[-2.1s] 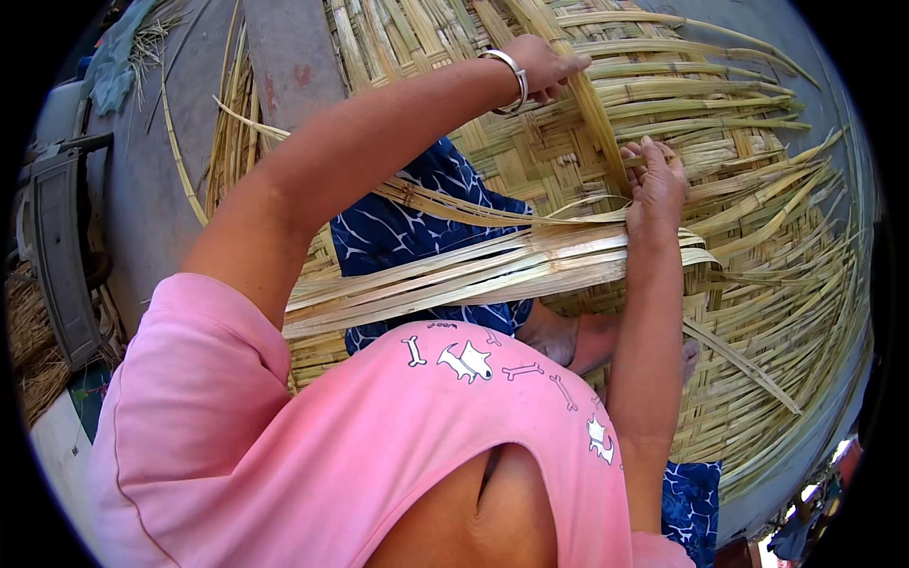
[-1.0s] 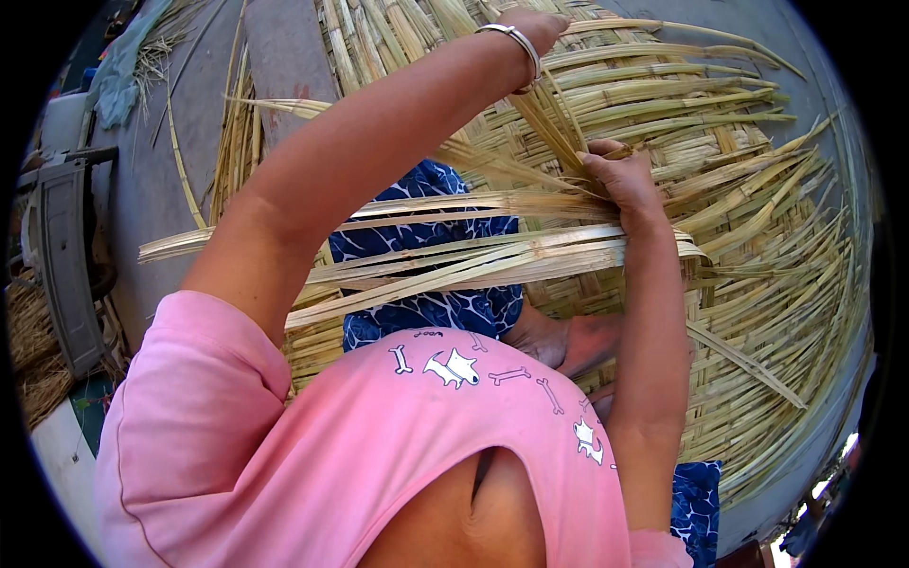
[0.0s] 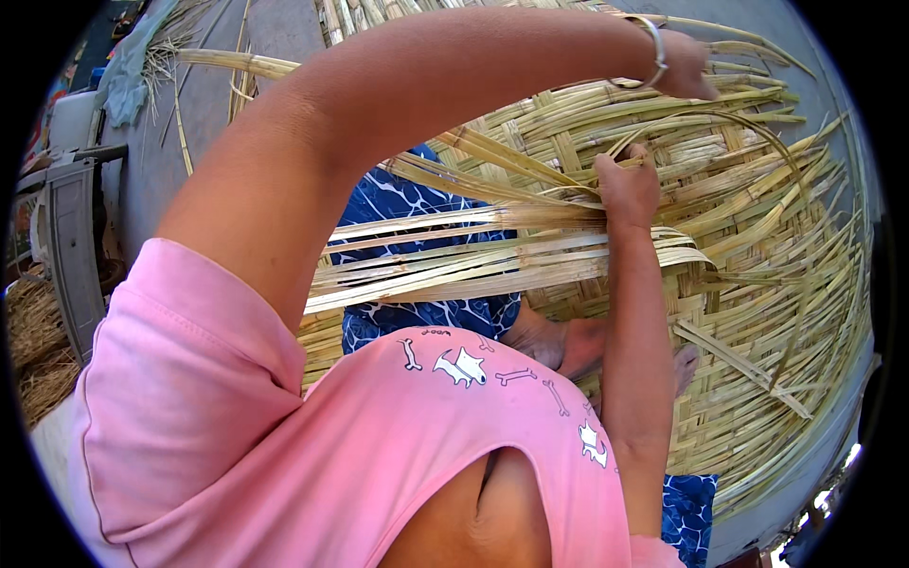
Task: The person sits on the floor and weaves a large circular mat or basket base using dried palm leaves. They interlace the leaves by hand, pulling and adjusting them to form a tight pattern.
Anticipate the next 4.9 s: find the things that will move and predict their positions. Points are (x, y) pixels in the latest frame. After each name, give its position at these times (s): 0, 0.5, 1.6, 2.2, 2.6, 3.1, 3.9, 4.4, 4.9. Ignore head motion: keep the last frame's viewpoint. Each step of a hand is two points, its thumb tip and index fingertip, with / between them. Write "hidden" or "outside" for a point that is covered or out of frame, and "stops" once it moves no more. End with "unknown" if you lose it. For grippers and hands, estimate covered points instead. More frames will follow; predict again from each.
bunch of pale palm leaf strips: (476, 267) (476, 267) (476, 267) (476, 267) (476, 267) (476, 267) (476, 267) (476, 267) (437, 228)
long golden palm leaf strip: (462, 141) (462, 141) (462, 141) (462, 141) (462, 141) (440, 73) (451, 95) (480, 92) (329, 194)
left hand: (714, 100)/(689, 69) (632, 141)/(629, 115) (643, 152)/(635, 153) (603, 68)/(609, 65) (562, 81)/(569, 77) (587, 161)/(590, 154) (587, 164)/(587, 156) (614, 180)/(573, 160) (613, 253)/(583, 207)
right hand: (603, 158)/(616, 150) (612, 162)/(627, 158) (615, 160)/(625, 154) (604, 159)/(614, 153) (634, 156)/(643, 157) (633, 158)/(637, 158) (626, 162)/(636, 156) (638, 156)/(650, 147) (748, 332)/(740, 336)

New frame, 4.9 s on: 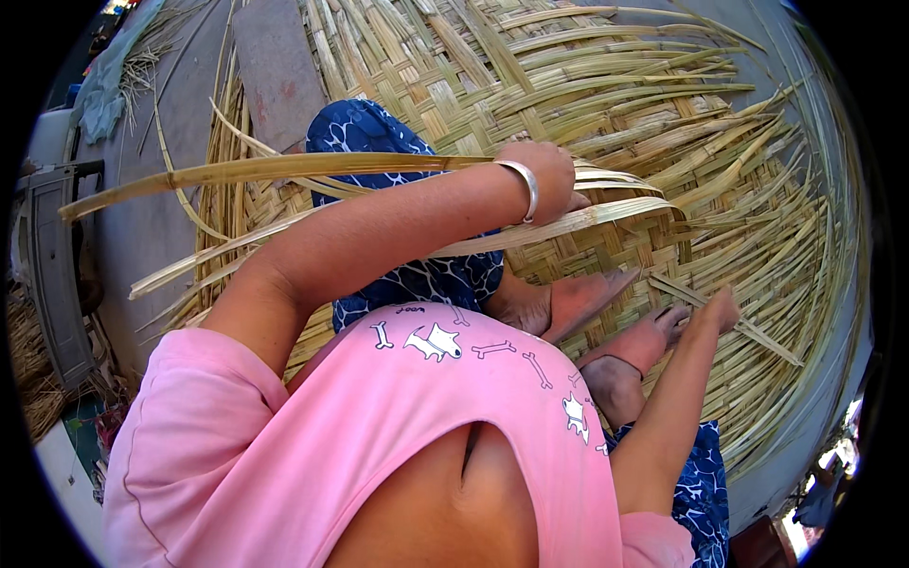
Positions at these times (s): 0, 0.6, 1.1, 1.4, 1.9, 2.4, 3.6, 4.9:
short loose palm leaf strip: (731, 318) (720, 315) (732, 305) (743, 292) stops
bunch of pale palm leaf strips: (419, 199) (399, 211) (408, 211) (451, 227) (460, 246) stops
long golden palm leaf strip: (320, 165) (305, 182) (342, 219) (372, 224) (419, 233) (419, 233) (419, 233) hidden
left hand: (584, 205)/(551, 171) (569, 209)/(552, 172) (568, 215)/(555, 181) (568, 232)/(552, 204) (575, 141)/(552, 141) (579, 111)/(581, 113) (589, 108)/(593, 110) (522, 60)/(524, 49)
right hand: (725, 284)/(718, 290) (711, 304)/(710, 307) (726, 303)/(725, 308) (649, 146)/(654, 138) (572, 136)/(584, 144) (589, 142)/(598, 147) (586, 145)/(596, 150) (568, 163)/(569, 157)

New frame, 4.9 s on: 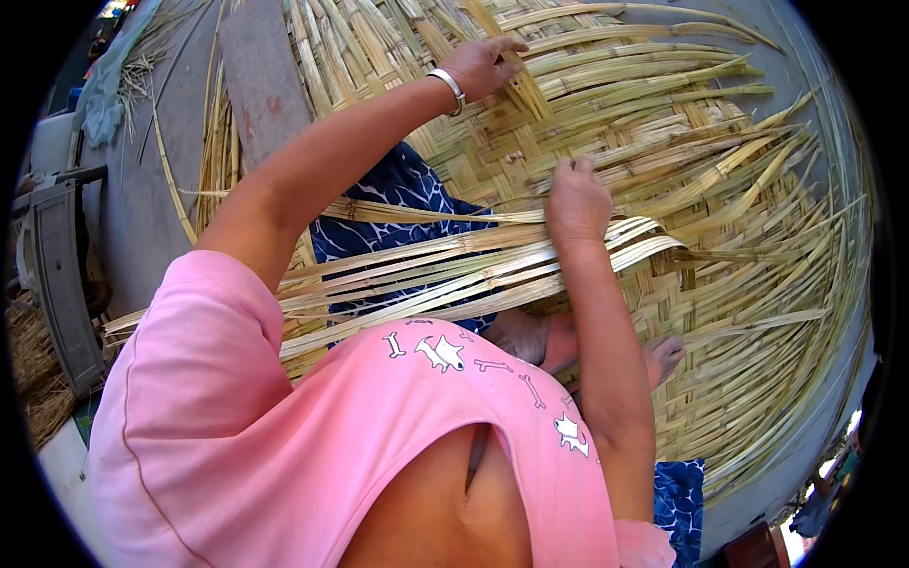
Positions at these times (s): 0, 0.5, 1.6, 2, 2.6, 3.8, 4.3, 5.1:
short loose palm leaf strip: (746, 324) (746, 324) (746, 324) (741, 332) (738, 337) (668, 75) (626, 94) (625, 96)
bunch of pale palm leaf strips: (440, 280) (440, 280) (440, 280) (440, 280) (440, 280) (440, 280) (430, 241) (452, 260)
left hand: (515, 66)/(518, 53) (570, 111)/(581, 107) (572, 123)/(572, 114) (569, 124)/(568, 119) (571, 125)/(572, 116) (577, 122)/(585, 120) (592, 202)/(542, 196) (572, 163)/(555, 163)
right hand: (566, 179)/(566, 172) (597, 155)/(598, 144) (718, 336)/(705, 348) (707, 332)/(702, 344) (711, 336)/(708, 340) (623, 139)/(628, 141) (623, 160)/(629, 161) (593, 137)/(590, 138)

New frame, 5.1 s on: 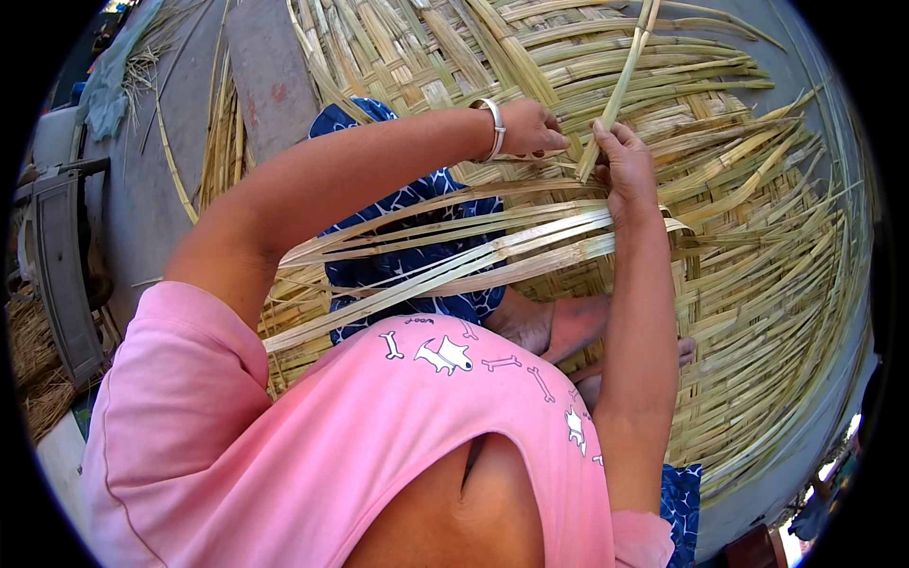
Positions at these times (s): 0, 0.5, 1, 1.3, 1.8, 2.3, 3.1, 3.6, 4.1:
short loose palm leaf strip: (625, 78) (664, 77) (653, 67) (655, 63) (658, 72) (709, 100) (713, 141) (715, 135) (723, 133)
left hand: (575, 149)/(557, 150) (582, 133)/(577, 137) (576, 144)/(574, 142) (579, 145)/(579, 149) (581, 154)/(576, 147) (577, 142)/(574, 141) (563, 134)/(560, 135) (554, 130)/(554, 119) (575, 106)/(574, 96)
right hand: (594, 124)/(592, 125) (608, 123)/(606, 116) (605, 120)/(602, 121) (599, 116)/(599, 122) (593, 118)/(598, 124) (599, 117)/(597, 122) (622, 124)/(620, 137) (617, 123)/(612, 134) (616, 123)/(612, 132)

